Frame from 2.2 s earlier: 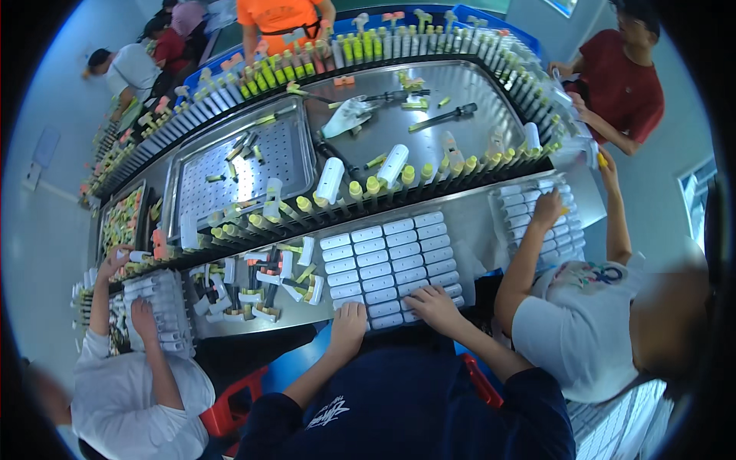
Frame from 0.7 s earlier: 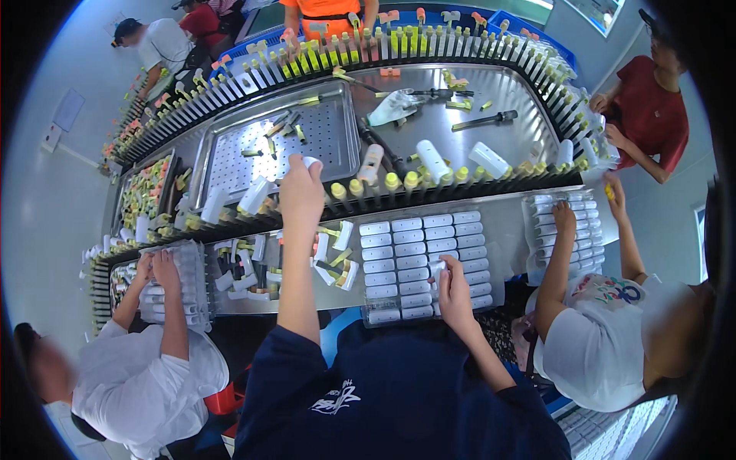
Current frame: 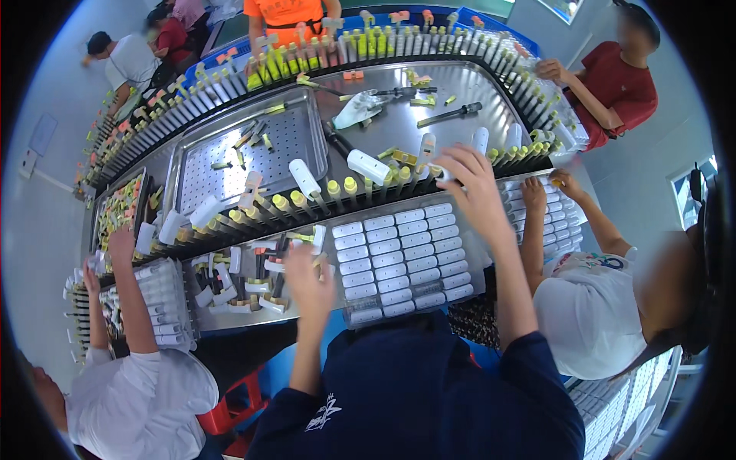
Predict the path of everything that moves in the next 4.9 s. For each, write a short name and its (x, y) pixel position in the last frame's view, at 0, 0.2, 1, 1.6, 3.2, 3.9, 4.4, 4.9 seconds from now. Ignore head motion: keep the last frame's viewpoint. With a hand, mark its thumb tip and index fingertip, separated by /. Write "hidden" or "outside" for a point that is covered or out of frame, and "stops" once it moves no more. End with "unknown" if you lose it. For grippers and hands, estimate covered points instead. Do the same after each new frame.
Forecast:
white plastic shell: (440, 171) (398, 164) (370, 162) (370, 162) hidden hidden hidden hidden
white plastic shell: (366, 315) (367, 312) (373, 297) (419, 156) hidden hidden hidden hidden
white plastic shell: (430, 300) (430, 300) (430, 300) (430, 300) (365, 162) (277, 185) hidden hidden
white plastic shell: (396, 297) (396, 297) (396, 297) (396, 297) hidden (403, 266) (447, 137) (394, 150)
white plastic shell: (459, 292) (459, 292) (459, 292) (459, 292) hidden hidden hidden (476, 173)
left hand: (320, 261)/(312, 248) (372, 297)/(369, 286) (370, 308)/(369, 287) (415, 163)/(415, 143) (401, 304)/(404, 288) (406, 269)/(405, 259) (454, 140)/(436, 132) (397, 162)/(384, 151)
right hand: (441, 181)/(439, 159) (407, 170)/(392, 156) (427, 311)/(423, 299) (421, 309)/(418, 297) (384, 186)/(391, 153) (451, 301)/(446, 294) (452, 300)/(448, 290) (475, 172)/(479, 164)

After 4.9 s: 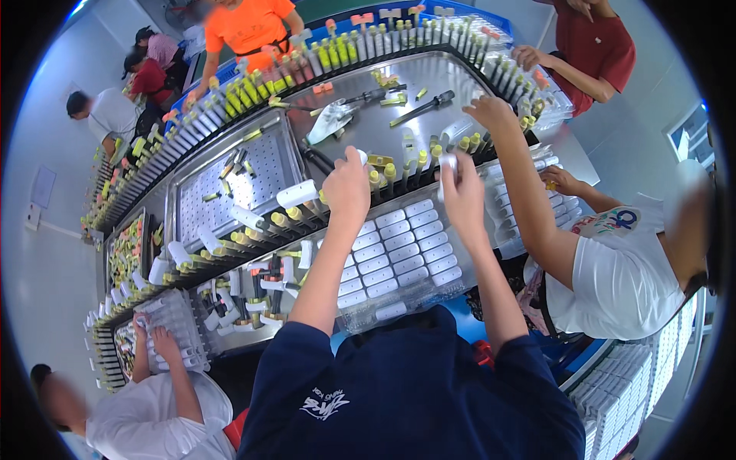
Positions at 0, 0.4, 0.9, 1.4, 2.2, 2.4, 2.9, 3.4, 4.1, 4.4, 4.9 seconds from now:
white plastic shell: (360, 158) (256, 211) hidden hidden hidden hidden hidden hidden hidden hidden hidden
white plastic shell: (449, 167) (351, 151) (301, 189) hidden hidden hidden hidden hidden hidden hidden hidden
white plastic shell: (390, 310) (390, 310) (399, 312) (381, 159) (298, 168) (292, 177) (229, 215) (232, 230) hidden hidden hidden
white plastic shell: (446, 276) (446, 276) (446, 276) (443, 277) (422, 134) (389, 148) (354, 166) (333, 179) hidden hidden hidden
white plastic shell: (352, 299) (352, 299) (352, 299) (352, 299) (352, 299) (352, 299) (352, 299) (355, 297) (310, 202) (281, 184) (235, 216)
white plastic shell: (413, 276) (413, 276) (413, 276) (413, 276) (413, 276) (413, 276) (413, 276) hidden hidden hidden (416, 178)
left hand: (366, 169)/(351, 160) (349, 239)/(339, 222) (392, 316)/(392, 308) (383, 170)/(373, 167) (302, 176)/(289, 176) (293, 187)/(281, 187) (242, 220)/(224, 220) (354, 305)/(351, 295) (308, 204)/(300, 197) (280, 188)/(271, 190) (252, 224)/(229, 217)
right hand: (444, 167)/(449, 157) (345, 164)/(347, 137) (440, 281)/(434, 270) (446, 286)/(438, 275) (435, 143)/(416, 124) (395, 158)/(378, 142) (321, 206)/(303, 176) (406, 281)/(398, 268) (412, 285)/(403, 273) (411, 284)/(403, 271) (415, 184)/(422, 163)

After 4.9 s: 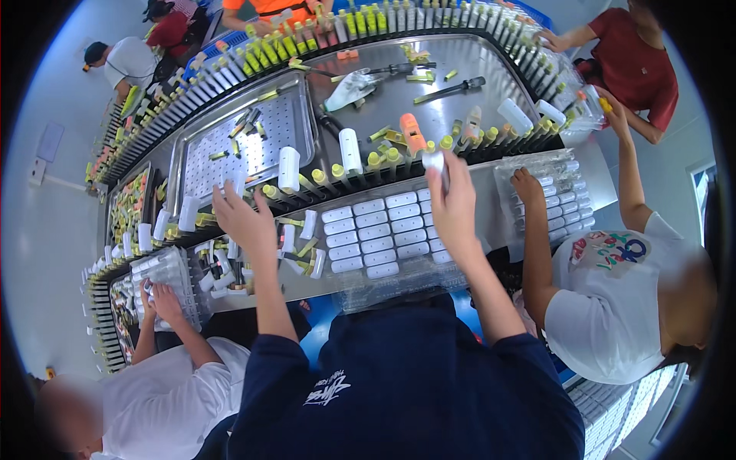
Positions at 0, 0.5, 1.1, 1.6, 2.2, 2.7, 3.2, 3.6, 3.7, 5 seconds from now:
white plastic shell: (235, 184) (154, 229) hidden hidden hidden hidden hidden hidden hidden hidden
white plastic shell: (434, 164) (339, 140) (264, 180) hidden hidden hidden hidden hidden hidden hidden
white plastic shell: (382, 270) (382, 270) (389, 256) (397, 241) (353, 129) (283, 159) (244, 177) hidden hidden hidden
white plastic shell: (443, 256) (443, 256) (443, 256) (443, 256) (443, 256) (448, 233) (447, 227) (430, 227) (437, 223) (296, 169)
left hand: (253, 193)/(228, 185) (354, 276)/(348, 263) (392, 265)/(394, 251) (396, 252)/(390, 234) (357, 138)/(343, 124) (288, 158)/(278, 160) (256, 177)/(238, 175) (336, 241)/(328, 231) (361, 255)/(356, 243) (359, 251)/(361, 242)
right hand: (432, 171)/(441, 149) (372, 149)/(341, 153) (310, 241)/(290, 219) (436, 273)/(429, 261) (442, 261)/(438, 253) (450, 244)/(455, 226) (443, 224)/(441, 213) (428, 218)/(426, 214) (433, 216)/(429, 217) (424, 232)/(426, 216)

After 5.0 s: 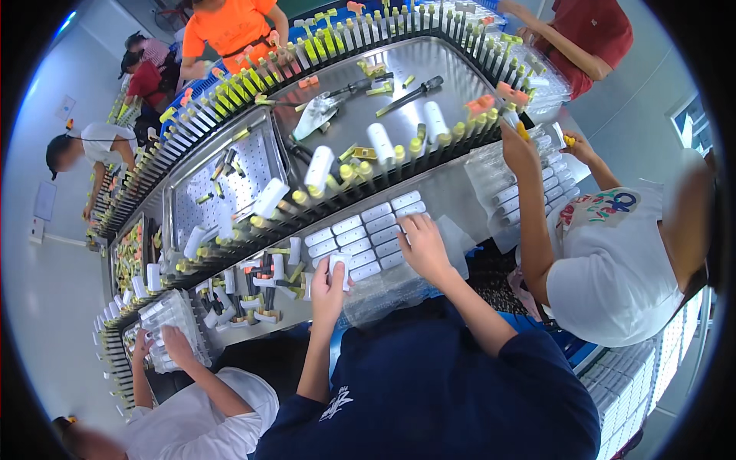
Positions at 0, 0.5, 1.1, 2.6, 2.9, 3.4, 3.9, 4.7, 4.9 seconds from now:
white plastic shell: (339, 269) (425, 163) (359, 137) hidden hidden hidden hidden hidden hidden
white plastic shell: hidden hidden (425, 220) (398, 135) (373, 145) hidden hidden hidden hidden
white plastic shell: (392, 260) (392, 260) (392, 260) (392, 260) (392, 260) (383, 251) (390, 249) (358, 131) (332, 142)
white plastic shell: (332, 270) (332, 270) (332, 270) (332, 270) (339, 277) (353, 273) (348, 253) (315, 277) (305, 280)
left hand: (340, 264)/(342, 257) (427, 155)/(423, 154) (369, 138)/(350, 135) (354, 282)/(350, 271) (349, 287)/(341, 274) (351, 265)/(357, 269) (355, 250)/(355, 245) (320, 273)/(312, 263) (310, 276)/(303, 266)
right hand: (401, 236)/(400, 221) (418, 251)/(413, 242) (433, 216)/(430, 214) (383, 152)/(382, 113) (393, 262)/(391, 247) (389, 268)/(385, 256) (389, 259)/(389, 246) (354, 144)/(369, 134) (334, 157)/(347, 143)

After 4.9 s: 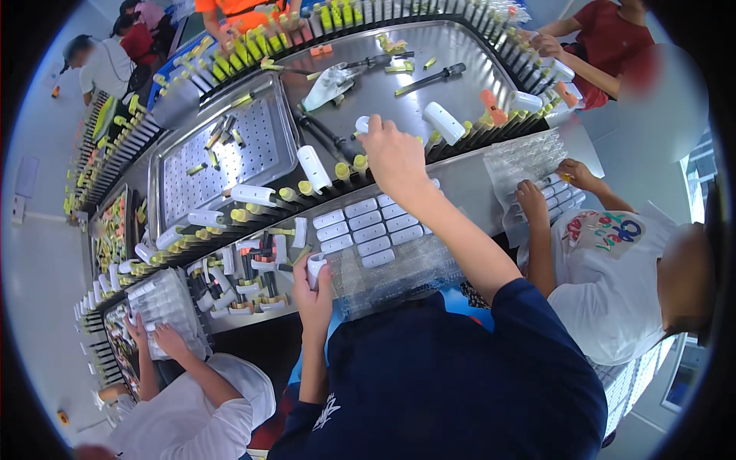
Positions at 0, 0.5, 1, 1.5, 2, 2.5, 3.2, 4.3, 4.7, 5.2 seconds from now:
white plastic shell: (365, 124) (290, 161) (196, 229) hidden hidden hidden hidden hidden hidden hidden
white plastic shell: (315, 268) (304, 245) (343, 157) (303, 148) (233, 194) hidden hidden hidden hidden hidden
white plastic shell: (377, 258) (377, 258) (377, 258) (377, 258) (369, 260) (397, 242) (404, 244) (470, 145) (409, 103) (347, 135)
left hand: (325, 267)/(316, 255) (328, 251)/(293, 212) (351, 155)/(335, 156) (318, 156)/(296, 151) (334, 247)/(330, 238) (340, 249)/(332, 240) (373, 253)/(365, 241) stops
right hand: (361, 140)/(378, 126) (303, 181)/(305, 159) (286, 260)/(272, 231) (387, 262)/(383, 250) (377, 263)/(373, 253) (401, 246)/(401, 238) (406, 243)/(406, 239) (472, 159)/(477, 141) (409, 114)/(419, 105) (346, 156)/(354, 123)

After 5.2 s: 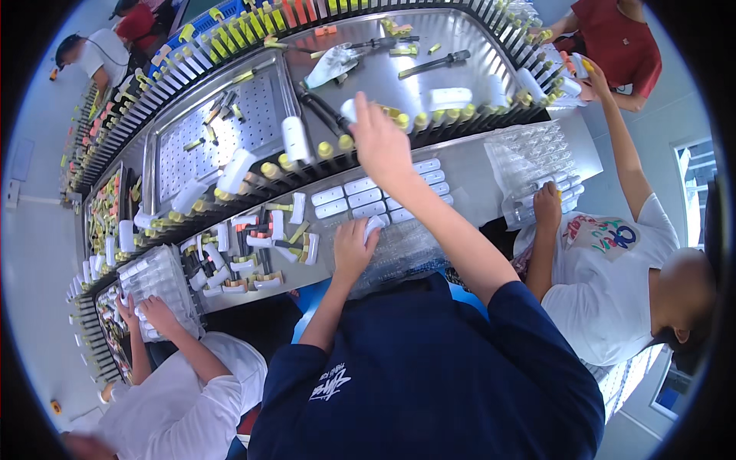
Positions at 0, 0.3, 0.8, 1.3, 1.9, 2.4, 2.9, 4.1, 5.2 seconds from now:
white plastic shell: (351, 112) (317, 137) hidden hidden hidden hidden hidden hidden hidden
white plastic shell: (374, 227) (372, 228) (367, 227) (367, 228) (369, 227) (373, 227) (370, 229) (356, 222) (356, 223)
white plastic shell: (403, 214) (403, 214) (403, 214) (402, 218) (409, 222) (488, 78) (404, 105) hidden hidden
left hand: (378, 231)/(367, 221) (376, 231)/(366, 223) (369, 230)/(361, 221) (368, 229)/(360, 220) (370, 230)/(363, 220) (373, 229)/(365, 221) (373, 229)/(364, 220) (355, 221)/(348, 216) (356, 224)/(347, 217)
right hand: (350, 129)/(360, 97) (401, 220)/(400, 199) (400, 224)/(404, 208) (394, 225)/(401, 210) (400, 222)/(409, 210) (479, 87)/(497, 73) (399, 117)/(409, 92) (406, 216)/(417, 199) (421, 216)/(424, 202)

